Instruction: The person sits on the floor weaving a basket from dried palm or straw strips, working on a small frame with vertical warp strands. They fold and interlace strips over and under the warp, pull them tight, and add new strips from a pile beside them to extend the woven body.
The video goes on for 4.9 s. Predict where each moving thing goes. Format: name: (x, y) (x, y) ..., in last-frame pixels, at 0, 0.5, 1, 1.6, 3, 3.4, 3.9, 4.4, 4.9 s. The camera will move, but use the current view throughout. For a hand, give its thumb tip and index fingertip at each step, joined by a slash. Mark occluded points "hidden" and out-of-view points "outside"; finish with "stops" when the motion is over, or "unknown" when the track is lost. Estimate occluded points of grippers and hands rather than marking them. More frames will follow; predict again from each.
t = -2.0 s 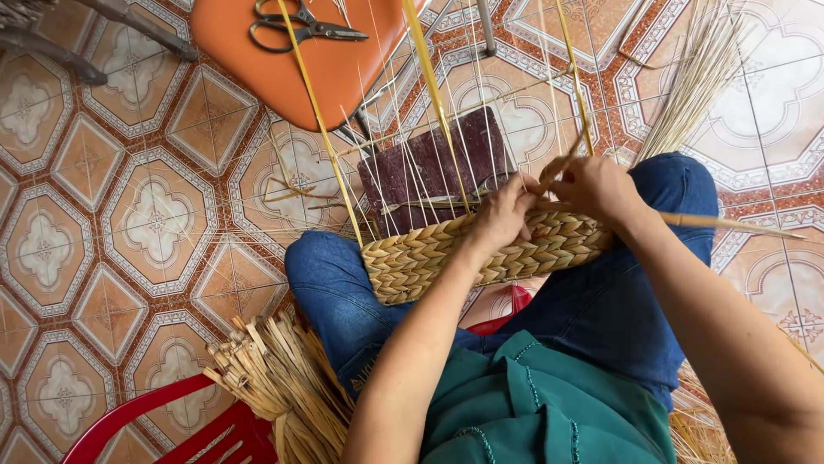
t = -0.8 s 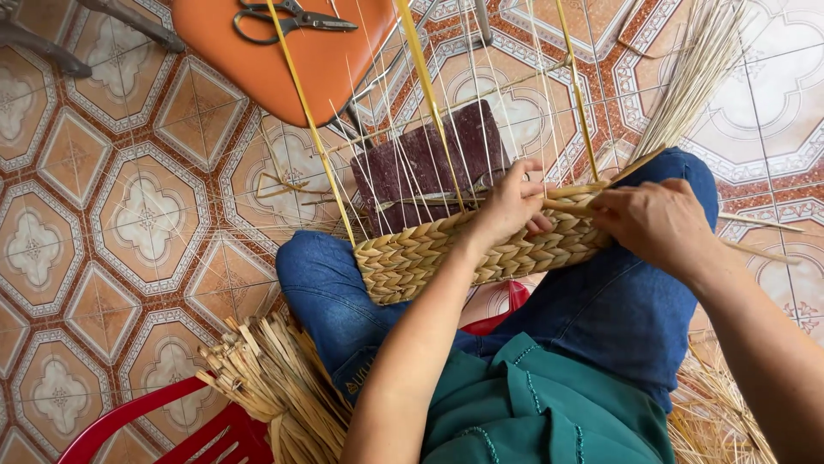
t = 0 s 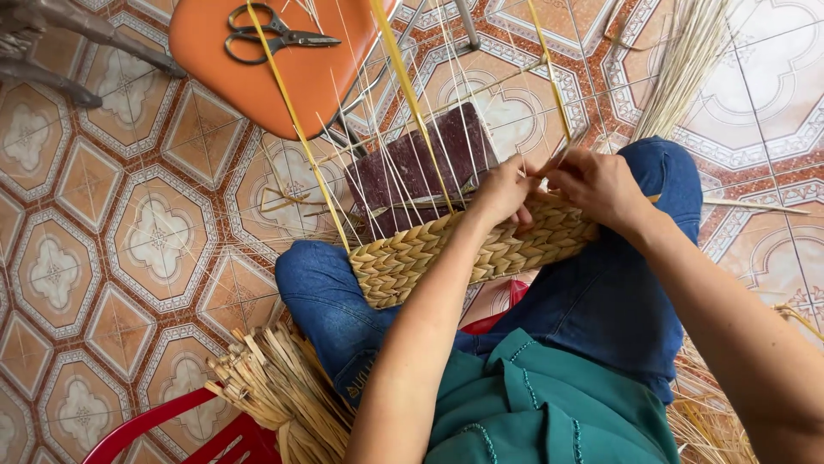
short dried straw strip: (561, 155) (575, 209) (586, 204) (553, 147) (571, 168) (548, 114) (588, 170) (592, 161) (544, 155)
thin dried straw strip: (605, 197) (665, 177) (660, 174) (667, 154) (588, 188) (604, 179) (604, 179) (604, 179) (588, 180)
left hand: (532, 181)/(534, 180) (537, 177)/(535, 182) (556, 201)/(551, 177) (543, 184)/(543, 179) (566, 183)/(560, 182) (551, 170)/(547, 180) (565, 180)/(563, 177) (583, 175)/(579, 171) (567, 164)/(567, 164)
right hand: (553, 176)/(552, 171) (574, 189)/(593, 181) (584, 192)/(593, 190) (566, 174)/(573, 172) (584, 151)/(576, 147) (591, 120)/(585, 118) (598, 148)/(606, 143) (598, 161)/(589, 153) (586, 175)/(589, 168)

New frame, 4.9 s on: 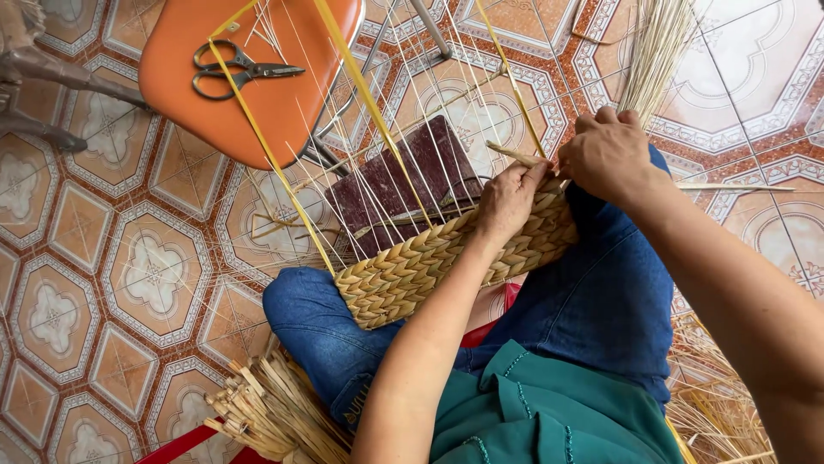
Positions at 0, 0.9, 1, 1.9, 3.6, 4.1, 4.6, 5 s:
short dried straw strip: (520, 156) (544, 148) (553, 141) (500, 171) hidden hidden hidden (532, 164)
thin dried straw strip: (564, 178) (537, 182) (533, 182) (518, 191) hidden hidden hidden hidden
long straw strip with brown end: hidden hidden hidden hidden (288, 416) outside outside (348, 333)
left hand: (542, 164)/(544, 163) (527, 170)/(517, 162) (514, 186)/(515, 179) (497, 202)/(500, 198) (287, 401)/(279, 407) outside outside (431, 335)/(413, 285)
right hand: (564, 173)/(566, 165) (565, 166)/(550, 145) (560, 164)/(555, 155) (539, 169)/(533, 165) unknown

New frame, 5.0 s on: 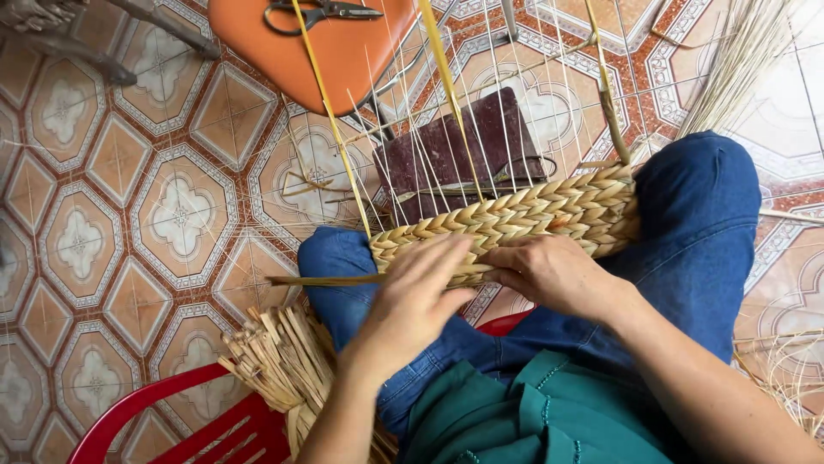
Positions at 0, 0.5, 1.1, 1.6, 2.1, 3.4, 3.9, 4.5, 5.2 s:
long straw strip with brown end: (386, 277) (440, 223) (492, 206) (534, 203) (494, 228) (478, 243) (463, 245) stops
left hand: (472, 290)/(465, 236) (554, 147)/(550, 139) (588, 143)/(589, 151) (596, 160)/(590, 156) (611, 170)/(613, 157) (585, 154)/(580, 156) (548, 185)/(542, 188) (570, 185)/(564, 175) (571, 175)/(553, 170)
right hand: (496, 279)/(494, 263) (618, 164)/(625, 138) (657, 120)/(640, 113) (645, 141)/(642, 141) (625, 149)/(614, 152) (601, 147)/(598, 142) (586, 162)/(586, 156) (591, 154)/(592, 150) (587, 155)/(585, 157)

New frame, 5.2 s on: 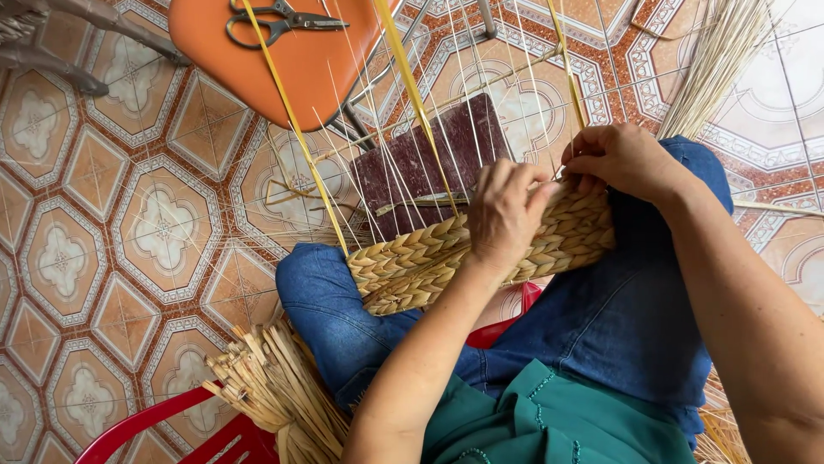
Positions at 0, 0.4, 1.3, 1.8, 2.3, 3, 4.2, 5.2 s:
woven straw basket panel on wire frame: (461, 228) (463, 229) (464, 230) (462, 231) (464, 228) (464, 232) (464, 235) (490, 227)
long straw strip with brown end: (451, 259) (454, 259) (423, 198) (499, 79) (437, 132) (436, 227) (436, 217) (502, 283)
left hand: (554, 188)/(536, 185) (564, 205)/(543, 189) (536, 192)/(530, 183) (546, 164)/(561, 154) (564, 182)/(548, 141) (553, 218)/(527, 183) (547, 184)/(544, 187) (426, 370)/(422, 362)
right hand: (571, 166)/(570, 168) (570, 163)/(568, 164) (558, 183)/(552, 166) (567, 163)/(565, 153) (561, 175)/(557, 163) (558, 177)/(558, 167) (550, 177)/(553, 169) (560, 181)/(566, 171)

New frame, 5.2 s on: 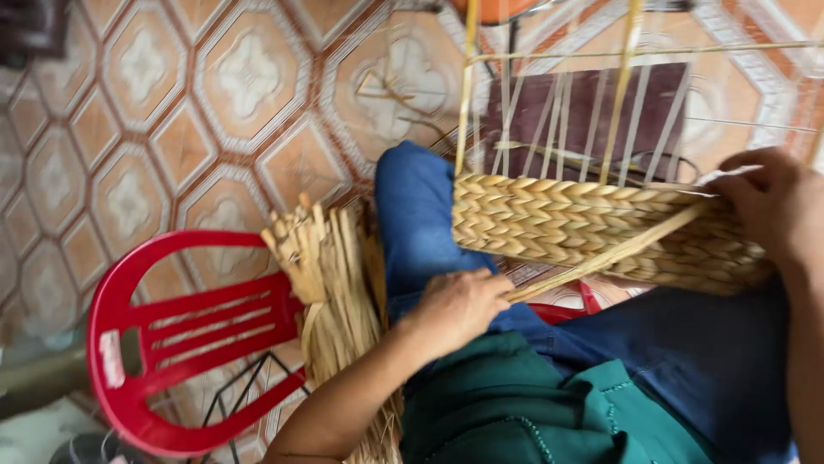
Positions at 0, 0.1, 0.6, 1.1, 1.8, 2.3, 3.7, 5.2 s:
woven straw basket panel on wire frame: (603, 201) (611, 200) (617, 198) (596, 195) (598, 186) stops
long straw strip with brown end: (612, 255) (602, 251) (610, 238) (580, 237) (647, 212) hidden (637, 207) (553, 158)
long pale straw strip: hidden hidden (324, 267) (377, 241) (479, 191) (468, 207) (738, 47) outside
left hand: (510, 300)/(507, 291) (462, 267)/(462, 262) (334, 223)/(335, 228) (376, 105)/(377, 103) (716, 181)/(713, 173) (678, 206)/(682, 173) (715, 124)/(725, 141) (681, 144)/(673, 152)
right hand: (716, 183)/(727, 176) (724, 183)/(732, 176) (745, 178)/(742, 173) (736, 170)/(750, 161) (743, 192)/(753, 184) (732, 144)/(739, 144) (707, 158)/(697, 150) (705, 153)/(702, 153)

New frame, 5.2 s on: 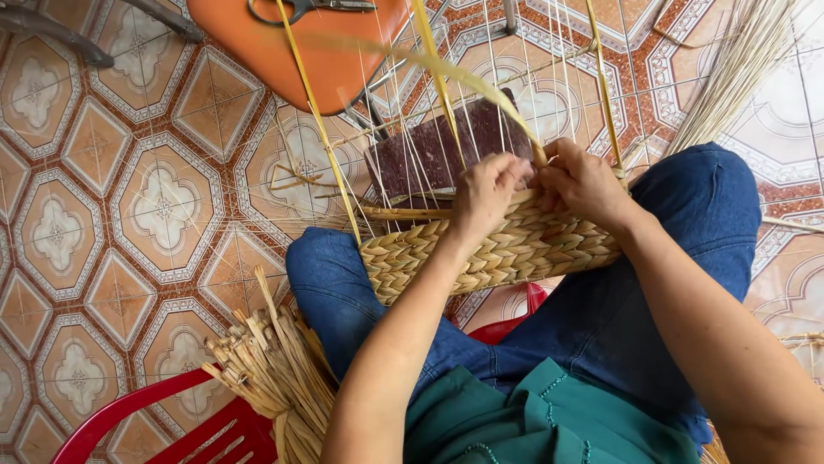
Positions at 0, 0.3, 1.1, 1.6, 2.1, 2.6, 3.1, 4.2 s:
long straw strip with brown end: (431, 213) (424, 216) (440, 219) (437, 134) (438, 158) (420, 225) (439, 178) (462, 202)
long pale straw strip: (444, 68) (418, 98) (357, 216) (353, 212) (374, 237) (382, 245) (421, 200) (377, 242)
left hand: (524, 168)/(524, 174) (508, 188)/(501, 168) (489, 243)/(499, 198) (497, 188)/(494, 188) (514, 194)/(518, 178) (499, 245)/(489, 194) (404, 174)/(390, 164) (454, 208)/(445, 195)
right hand: (543, 170)/(543, 170) (530, 184)/(525, 179) (545, 166)/(540, 172) (517, 186)/(520, 177) (518, 185)/(515, 178) (511, 177)/(517, 165) (492, 197)/(496, 188) (488, 190)/(489, 181)

